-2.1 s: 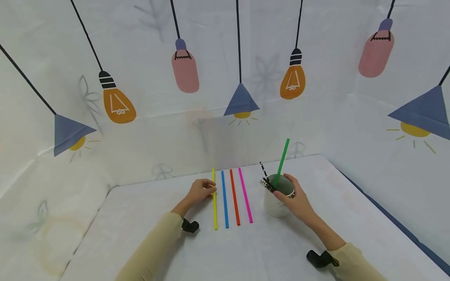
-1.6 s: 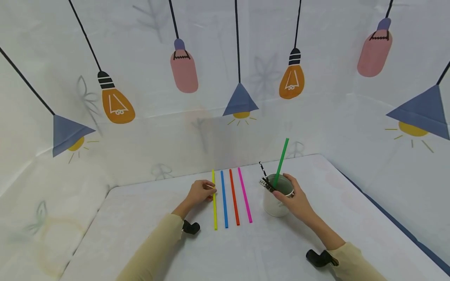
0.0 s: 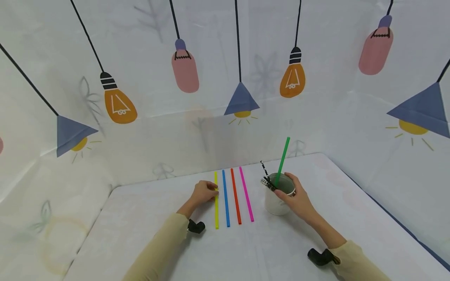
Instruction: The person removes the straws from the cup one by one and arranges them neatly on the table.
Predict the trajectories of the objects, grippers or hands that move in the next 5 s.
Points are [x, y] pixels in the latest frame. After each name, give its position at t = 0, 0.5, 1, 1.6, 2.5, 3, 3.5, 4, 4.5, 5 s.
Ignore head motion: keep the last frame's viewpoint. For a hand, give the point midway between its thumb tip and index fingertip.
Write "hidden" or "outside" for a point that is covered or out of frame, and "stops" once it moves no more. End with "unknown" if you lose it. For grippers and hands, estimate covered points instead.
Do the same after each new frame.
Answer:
green straw: [282, 164] [282, 164] [282, 164] [282, 164] [282, 164] [268, 163] [258, 157] [242, 149] [223, 159] [204, 176]
left hand: [218, 192] [217, 192] [216, 188] [241, 165] [265, 157] [270, 160] [256, 151] [237, 138] [219, 143] [204, 160]

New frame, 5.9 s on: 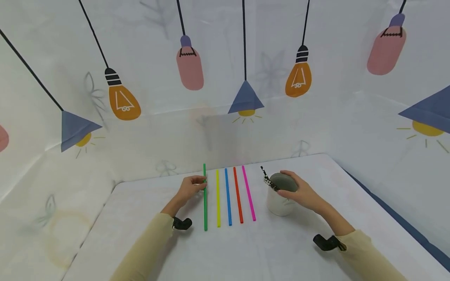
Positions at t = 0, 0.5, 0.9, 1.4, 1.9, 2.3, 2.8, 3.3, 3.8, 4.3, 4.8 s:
left hand: [206, 183] [209, 187] [211, 187] [212, 188] [211, 188] [207, 185] [212, 180] [235, 183] [262, 181] [274, 185] [264, 174]

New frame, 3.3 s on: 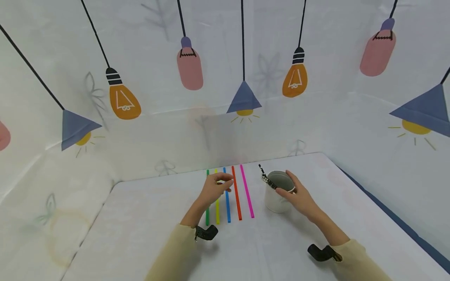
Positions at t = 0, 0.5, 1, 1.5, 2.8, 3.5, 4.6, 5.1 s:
short black straw: hidden hidden hidden [268, 176] [208, 168] [195, 185] [200, 192] [200, 191]
left hand: [234, 181] [260, 178] [272, 182] [263, 172] [205, 151] [196, 170] [201, 180] [202, 179]

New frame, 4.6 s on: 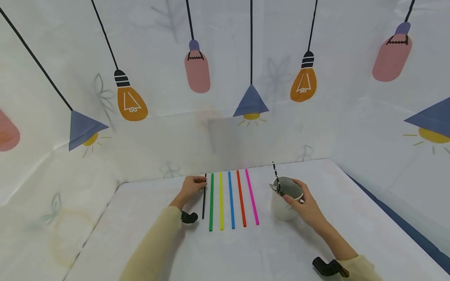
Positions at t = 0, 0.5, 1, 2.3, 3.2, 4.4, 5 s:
black patterned straw: hidden hidden hidden hidden hidden [268, 181] [238, 165]
left hand: [206, 183] [207, 182] [207, 182] [207, 175] [262, 187] [263, 174] [223, 156]

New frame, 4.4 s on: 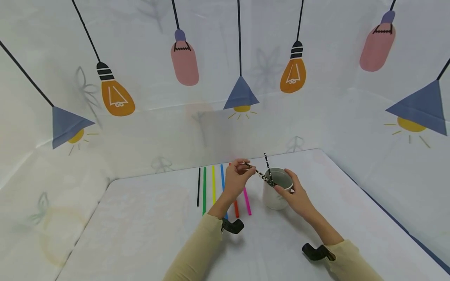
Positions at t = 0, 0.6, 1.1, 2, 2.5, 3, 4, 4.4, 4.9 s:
black patterned straw: [259, 173] [230, 161] [208, 165] [189, 180] [189, 181] [190, 181] [191, 185] stops
left hand: [254, 167] [214, 150] [193, 151] [186, 164] [187, 170] [189, 172] [192, 177] stops

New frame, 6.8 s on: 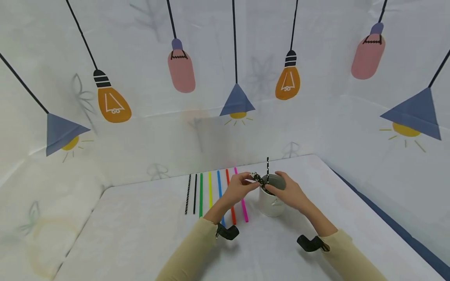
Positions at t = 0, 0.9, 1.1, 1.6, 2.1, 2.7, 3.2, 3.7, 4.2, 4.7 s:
black patterned straw: [261, 182] [252, 176] [244, 170] [217, 163] [195, 170] [179, 179] [176, 186] [175, 191] [176, 195] [177, 195]
left hand: [262, 184] [244, 169] [235, 161] [206, 148] [188, 154] [177, 162] [176, 169] [176, 176] [176, 181] [177, 183]

